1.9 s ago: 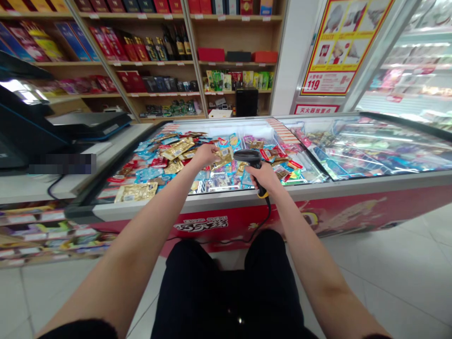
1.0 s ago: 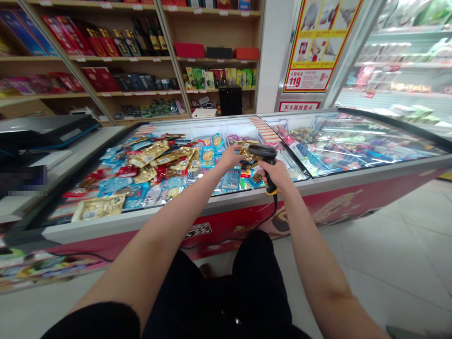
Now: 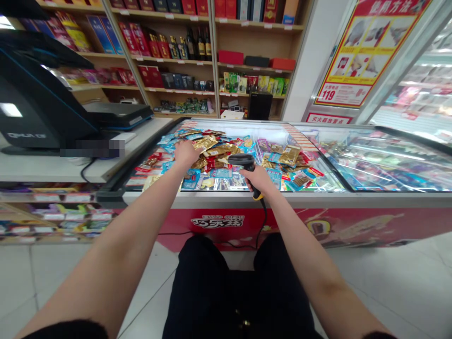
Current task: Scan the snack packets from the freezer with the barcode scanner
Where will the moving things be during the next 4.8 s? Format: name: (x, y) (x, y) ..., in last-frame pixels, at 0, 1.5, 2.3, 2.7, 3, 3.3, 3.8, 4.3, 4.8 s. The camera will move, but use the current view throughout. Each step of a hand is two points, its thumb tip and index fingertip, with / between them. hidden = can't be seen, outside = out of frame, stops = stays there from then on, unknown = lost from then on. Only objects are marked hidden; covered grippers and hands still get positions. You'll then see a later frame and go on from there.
black barcode scanner: (246, 166) (244, 165) (273, 164) (309, 160) (314, 161) (319, 160) (308, 161) (263, 163) (245, 164)
gold snack packet: (203, 144) (225, 148) (246, 151) (279, 152) (280, 151) (284, 152) hidden hidden hidden
left hand: (204, 150)/(194, 146) (222, 152)/(214, 150) (245, 158)/(240, 150) (277, 159)/(273, 152) (291, 170)/(283, 155) (300, 169)/(295, 155) (291, 161)/(286, 153) (222, 149)/(223, 146) (212, 157)/(210, 153)
right hand: (238, 172)/(245, 176) (236, 171)/(245, 178) (265, 169)/(271, 173) (298, 164)/(304, 170) (303, 165)/(308, 170) (309, 164)/(313, 170) (298, 164)/(304, 169) (255, 169)/(261, 172) (237, 171)/(244, 172)

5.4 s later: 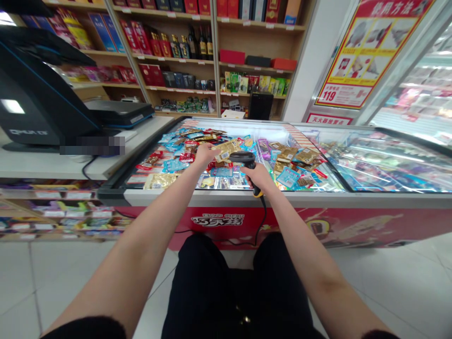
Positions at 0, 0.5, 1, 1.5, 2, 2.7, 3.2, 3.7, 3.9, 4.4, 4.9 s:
black barcode scanner: (246, 163) (250, 163) (265, 163) (311, 159) (303, 162) (255, 163) (240, 165) (249, 158) (254, 157) (261, 158) (268, 158)
gold snack packet: (226, 149) (229, 149) (240, 149) (283, 153) (282, 162) hidden hidden hidden hidden hidden hidden
red and brown snack packet: hidden hidden hidden hidden hidden hidden (190, 146) (218, 147) (227, 147) (234, 147) (239, 146)
left hand: (224, 153)/(217, 151) (224, 152)/(220, 151) (237, 154)/(233, 151) (281, 158)/(278, 155) (276, 165)/(279, 165) (209, 154)/(209, 149) (194, 156)/(186, 150) (218, 155)/(216, 154) (227, 157)/(225, 155) (231, 157)/(229, 156) (238, 158)/(235, 157)
right hand: (240, 169)/(246, 171) (243, 169)/(250, 174) (258, 169)/(263, 171) (300, 163)/(306, 168) (293, 167)/(299, 170) (247, 170)/(253, 172) (231, 171)/(238, 172) (241, 164)/(246, 167) (244, 162)/(251, 167) (251, 163)/(258, 169) (259, 164)/(265, 170)

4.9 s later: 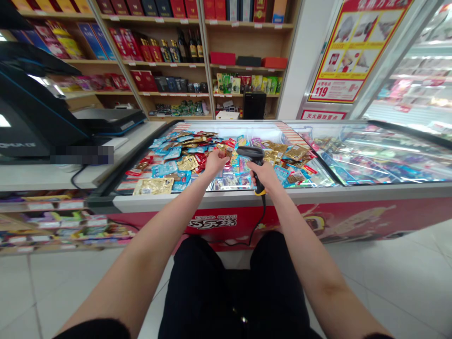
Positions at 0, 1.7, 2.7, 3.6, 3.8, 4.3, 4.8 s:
black barcode scanner: (255, 158) (249, 159) (241, 158) (247, 151) (252, 152) (255, 152) (260, 151)
red and brown snack packet: (226, 148) (276, 165) (276, 165) hidden hidden hidden hidden
red and brown snack packet: hidden hidden (214, 167) (227, 149) (230, 156) (232, 147) (235, 146)
left hand: (228, 159)/(224, 158) (215, 156)/(214, 153) (212, 164)/(210, 156) (229, 161)/(232, 154) (232, 163)/(232, 158) (232, 155)/(232, 151) (235, 154)/(234, 149)
right hand: (246, 164)/(252, 170) (241, 165)/(247, 168) (233, 162)/(238, 165) (240, 155)/(244, 161) (244, 157)/(249, 163) (246, 159)/(252, 164) (252, 158)/(258, 164)

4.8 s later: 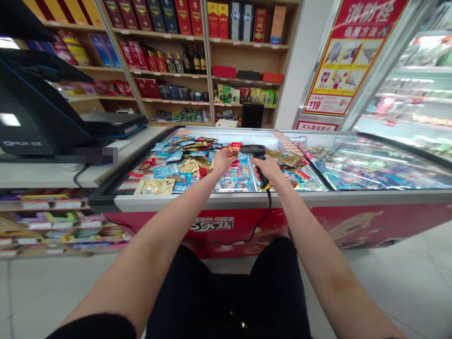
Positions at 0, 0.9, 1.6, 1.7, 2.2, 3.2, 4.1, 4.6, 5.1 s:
black barcode scanner: (257, 155) (258, 145) (248, 145) (244, 143) (246, 144) (247, 144) (272, 147) (290, 151) (261, 152)
red and brown snack packet: (234, 151) (239, 149) (231, 148) (228, 146) (228, 146) (230, 146) (250, 149) (271, 161) hidden
left hand: (234, 158)/(233, 154) (239, 156)/(240, 151) (230, 153)/(231, 148) (228, 152)/(229, 147) (227, 150)/(227, 145) (229, 151)/(229, 147) (250, 150)/(247, 149) (269, 161)/(272, 157) (227, 156)/(228, 153)
right hand: (250, 162)/(256, 167) (252, 148)/(257, 151) (244, 146)/(246, 153) (240, 145)/(243, 151) (243, 143)/(245, 152) (244, 143)/(245, 150) (269, 146)/(269, 152) (285, 150)/(286, 157) (257, 152)/(258, 159)

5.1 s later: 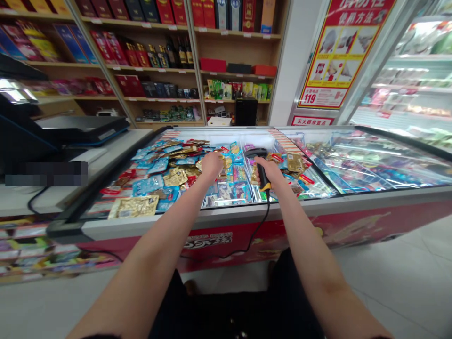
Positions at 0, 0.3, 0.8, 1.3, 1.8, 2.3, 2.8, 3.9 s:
black barcode scanner: (259, 158) (236, 161) (227, 163) (227, 165) (232, 164) (251, 161) (286, 158) (238, 166)
gold snack packet: (210, 161) (210, 161) (209, 155) (210, 155) (213, 155) (226, 156) (268, 158) hidden
left hand: (220, 162)/(222, 158) (209, 168)/(205, 163) (205, 158)/(204, 159) (208, 153)/(204, 156) (210, 155)/(209, 156) (224, 160)/(223, 156) (262, 160)/(264, 158) (218, 170)/(214, 168)
right hand: (254, 158)/(256, 166) (230, 163)/(234, 170) (223, 169)/(227, 171) (227, 173)/(231, 174) (231, 174)/(235, 175) (247, 169)/(251, 171) (278, 164)/(284, 167) (233, 173)/(238, 177)

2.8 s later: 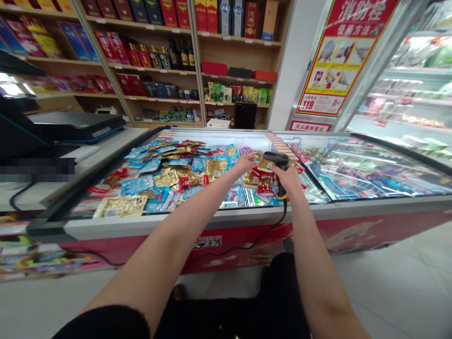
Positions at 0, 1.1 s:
black barcode scanner: (279, 163) (231, 169)
left hand: (256, 164)/(258, 162) (211, 173)/(208, 170)
right hand: (271, 169)/(276, 171) (226, 176)/(230, 180)

